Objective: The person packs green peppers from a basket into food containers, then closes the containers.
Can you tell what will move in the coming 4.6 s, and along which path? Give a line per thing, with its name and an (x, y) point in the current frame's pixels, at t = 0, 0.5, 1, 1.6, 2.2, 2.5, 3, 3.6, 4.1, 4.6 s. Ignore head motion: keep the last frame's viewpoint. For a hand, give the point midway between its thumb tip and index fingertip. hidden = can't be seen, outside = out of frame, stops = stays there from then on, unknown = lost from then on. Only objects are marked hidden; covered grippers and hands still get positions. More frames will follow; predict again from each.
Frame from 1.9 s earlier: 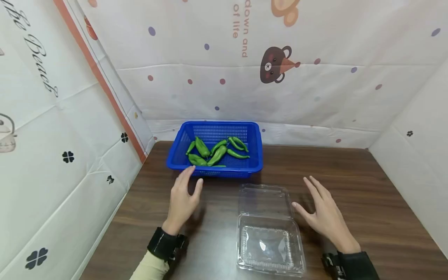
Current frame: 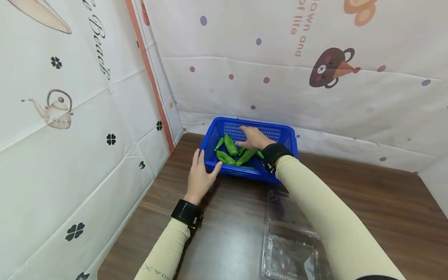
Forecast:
large thick green pepper: (230, 145) (227, 142) (228, 144) (229, 142) (233, 139) (239, 136) (248, 135) (271, 139) (286, 144) (301, 152)
left hand: (213, 156) (212, 156) (211, 156) (211, 156) (212, 157) (211, 156) (213, 156) (219, 160) (231, 170) (254, 193)
right hand: (238, 135) (228, 144) (228, 148) (234, 147) (242, 142) (247, 137) (258, 137) (281, 143) (298, 148) (314, 157)

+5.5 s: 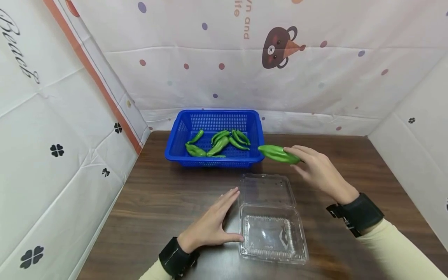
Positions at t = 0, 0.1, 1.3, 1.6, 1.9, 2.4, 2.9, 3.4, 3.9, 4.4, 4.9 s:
large thick green pepper: (279, 155) (279, 157) (275, 191) (272, 203) (266, 215) (264, 223) stops
left hand: (243, 218) (244, 220) (247, 229) stops
right hand: (293, 159) (294, 162) (293, 196) (290, 206) (283, 215) (279, 222) (279, 227) (278, 227) (277, 227) (280, 222) (284, 223)

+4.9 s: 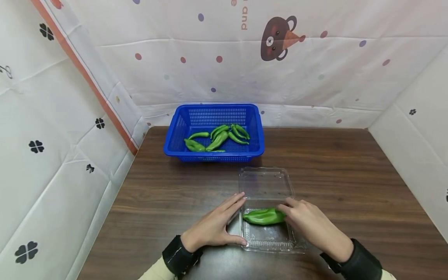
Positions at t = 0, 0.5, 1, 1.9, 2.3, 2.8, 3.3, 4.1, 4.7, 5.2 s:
right hand: (283, 217) (283, 217) (282, 216) (279, 213) (264, 177) (244, 141) (233, 125) (239, 127) stops

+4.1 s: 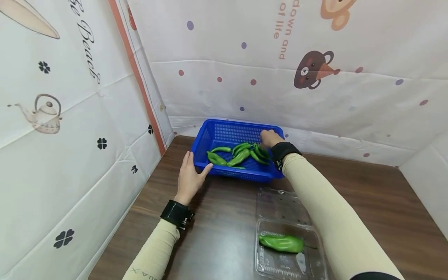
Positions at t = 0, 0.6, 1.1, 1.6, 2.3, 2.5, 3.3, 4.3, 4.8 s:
pair of slim green peppers: (261, 152) (258, 152) (258, 153) (258, 155) (255, 150) (255, 150) (255, 144) (269, 137) (281, 147)
right hand: (264, 145) (264, 144) (262, 147) (259, 147) (259, 153) (258, 154) (259, 149) (272, 144) (283, 153)

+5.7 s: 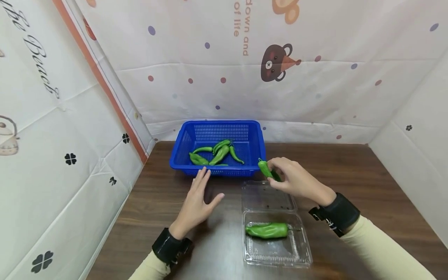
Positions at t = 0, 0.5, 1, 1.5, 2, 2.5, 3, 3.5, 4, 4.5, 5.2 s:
pair of slim green peppers: (270, 171) (275, 186) (278, 194) (278, 208) (275, 220) (268, 229) (264, 233) (261, 239) (258, 241) stops
left hand: (217, 184) (245, 213) (253, 228) (251, 237) stops
right hand: (270, 177) (277, 192) (278, 200) (278, 213) (275, 227) (270, 235) (265, 235) (263, 241) (260, 244) stops

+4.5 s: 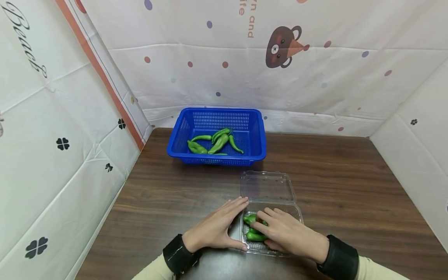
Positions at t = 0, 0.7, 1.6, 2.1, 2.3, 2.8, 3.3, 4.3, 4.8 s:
pair of slim green peppers: (258, 235) (258, 237) (258, 236) (259, 238) (264, 241) stops
right hand: (259, 238) (261, 239) (261, 240) (260, 241) (259, 237) (251, 225) (228, 194) (225, 128) (231, 135)

